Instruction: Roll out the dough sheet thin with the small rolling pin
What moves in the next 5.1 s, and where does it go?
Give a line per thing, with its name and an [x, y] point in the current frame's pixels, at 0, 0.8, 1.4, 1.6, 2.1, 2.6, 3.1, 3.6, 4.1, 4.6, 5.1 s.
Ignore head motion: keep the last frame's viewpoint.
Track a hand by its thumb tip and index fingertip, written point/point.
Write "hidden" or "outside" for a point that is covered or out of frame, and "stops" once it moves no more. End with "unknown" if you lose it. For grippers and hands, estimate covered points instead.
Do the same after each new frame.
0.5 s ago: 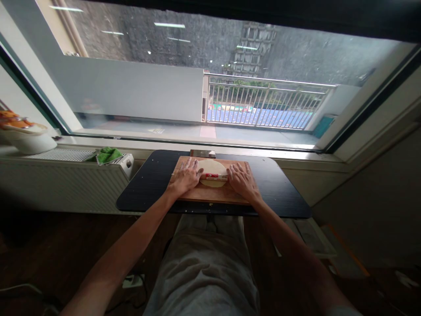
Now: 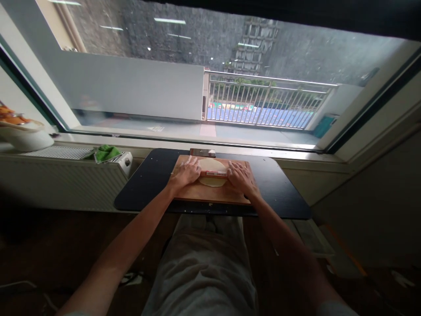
small wooden rolling pin with red label: [212, 174] [211, 180] [212, 168] [212, 167] [211, 167] [211, 174] [211, 178] [211, 170] [210, 184] [210, 171] [208, 172]
left hand: [200, 169]/[202, 164] [201, 171]/[200, 164] [200, 155]/[198, 150] [200, 153]/[199, 150] [203, 156]/[202, 151] [205, 168]/[207, 163] [207, 176]/[206, 173] [209, 163]/[209, 162] [206, 182]/[210, 179] [205, 161]/[204, 161] [202, 167]/[203, 167]
right hand: [229, 169]/[227, 162] [227, 175]/[226, 169] [226, 154]/[225, 158] [222, 156]/[224, 156] [224, 153]/[224, 154] [222, 167]/[220, 158] [221, 177]/[216, 175] [214, 164]/[211, 161] [214, 186]/[212, 179] [217, 163]/[215, 160] [217, 174]/[213, 167]

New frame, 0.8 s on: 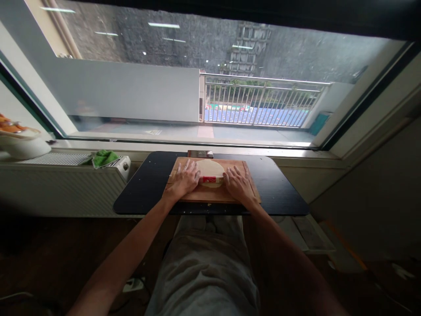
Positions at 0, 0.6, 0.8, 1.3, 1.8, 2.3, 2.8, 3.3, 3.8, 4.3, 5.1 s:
small wooden rolling pin with red label: [210, 179] [210, 168] [210, 166] [209, 167] [209, 173] [209, 177] [209, 170] [208, 183] [208, 170] [207, 172] [206, 174]
left hand: [199, 171]/[198, 164] [197, 155]/[195, 150] [198, 154]/[196, 150] [201, 157]/[200, 152] [203, 168]/[205, 163] [205, 176]/[204, 173] [207, 163]/[207, 162] [204, 182]/[208, 179] [203, 161]/[202, 161] [200, 167]/[201, 167] [191, 168]/[196, 164]
right hand: [225, 174]/[224, 168] [223, 154]/[222, 157] [220, 155]/[221, 155] [222, 152]/[221, 154] [220, 167]/[218, 158] [219, 177]/[215, 174] [212, 164]/[208, 161] [212, 185]/[211, 178] [215, 163]/[213, 159] [215, 174]/[211, 167] [223, 175]/[219, 172]

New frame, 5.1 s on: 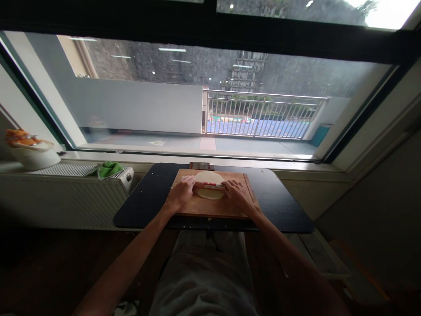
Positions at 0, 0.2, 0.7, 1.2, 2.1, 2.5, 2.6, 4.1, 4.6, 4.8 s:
small wooden rolling pin with red label: [207, 186] [208, 183] [222, 168] [224, 166] [225, 167] [203, 183] [203, 184] [203, 194] [203, 187] [204, 191]
left hand: [192, 180]/[197, 176] [187, 173]/[191, 168] [205, 168]/[201, 166] unknown
right hand: [224, 188]/[220, 184] [225, 186]/[222, 182] [234, 180]/[231, 171] [236, 178]/[234, 171] [235, 179]/[232, 171] [214, 181]/[212, 182] [214, 180]/[213, 182] [216, 188]/[213, 175] [214, 180]/[212, 167] [216, 185]/[213, 173]

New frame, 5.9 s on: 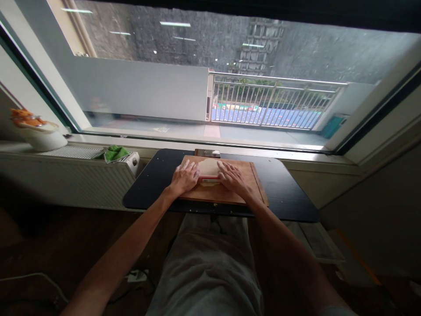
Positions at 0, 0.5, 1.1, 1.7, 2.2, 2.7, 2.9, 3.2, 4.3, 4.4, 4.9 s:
small wooden rolling pin with red label: [209, 177] [209, 183] [209, 179] [208, 183] [209, 179] [209, 186] [209, 180] [210, 176] [242, 151] [245, 150] [236, 153]
round flat dough sheet: [209, 172] [209, 172] [209, 172] [209, 172] [209, 172] [209, 172] [209, 172] [209, 172] [214, 170] [216, 167] [217, 177]
left hand: [198, 171]/[199, 165] [200, 183]/[199, 171] [202, 169]/[199, 163] [200, 181]/[200, 170] [202, 170]/[201, 168] [199, 188]/[203, 177] [199, 179]/[205, 172] [194, 163]/[197, 157] [218, 155]/[217, 155] [224, 153]/[222, 152] [211, 157]/[208, 159]
right hand: [220, 172]/[218, 162] [219, 184]/[219, 171] [219, 172]/[218, 163] [217, 183]/[217, 172] [218, 172]/[216, 163] [219, 188]/[217, 175] [218, 179]/[216, 167] [218, 177]/[215, 171] [244, 160]/[246, 156] [245, 159]/[248, 155] [240, 162]/[240, 157]

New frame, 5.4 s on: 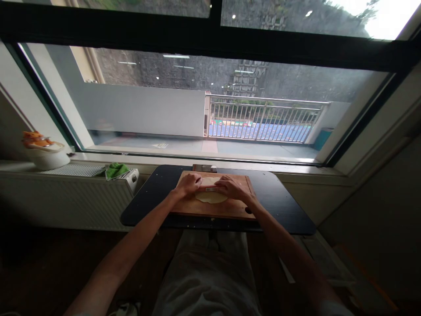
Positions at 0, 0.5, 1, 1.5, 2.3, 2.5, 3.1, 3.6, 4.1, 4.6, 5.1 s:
small wooden rolling pin with red label: [209, 189] [211, 189] [213, 195] [213, 196] [213, 198] [213, 195] [214, 193] [213, 200] [213, 191] [213, 196] [212, 198]
left hand: [201, 179]/[199, 185] [202, 180]/[199, 170] [203, 192]/[203, 185] [204, 191]/[205, 183] [202, 191]/[205, 181] [203, 189]/[205, 182] [202, 187]/[203, 180] [202, 196]/[204, 189] [204, 181]/[203, 173] [201, 190]/[200, 182] [202, 192]/[202, 182]
right hand: [216, 185]/[214, 184] [221, 181]/[217, 172] [225, 190]/[223, 180] [223, 190]/[226, 180] [224, 193]/[225, 181] [224, 190]/[225, 179] [224, 187]/[223, 175] [226, 196]/[224, 183] [223, 184]/[224, 173] [225, 192]/[225, 180] [223, 193]/[225, 182]

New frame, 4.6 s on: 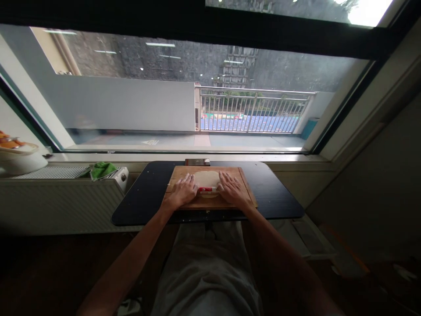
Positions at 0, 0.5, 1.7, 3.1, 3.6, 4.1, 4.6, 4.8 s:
right hand: [219, 184]/[219, 172] [217, 184]/[218, 174] [216, 185]/[213, 173] [214, 180]/[213, 170] [213, 176]/[212, 166] [211, 186]/[210, 173] [215, 178]/[210, 170] [214, 181]/[213, 170]

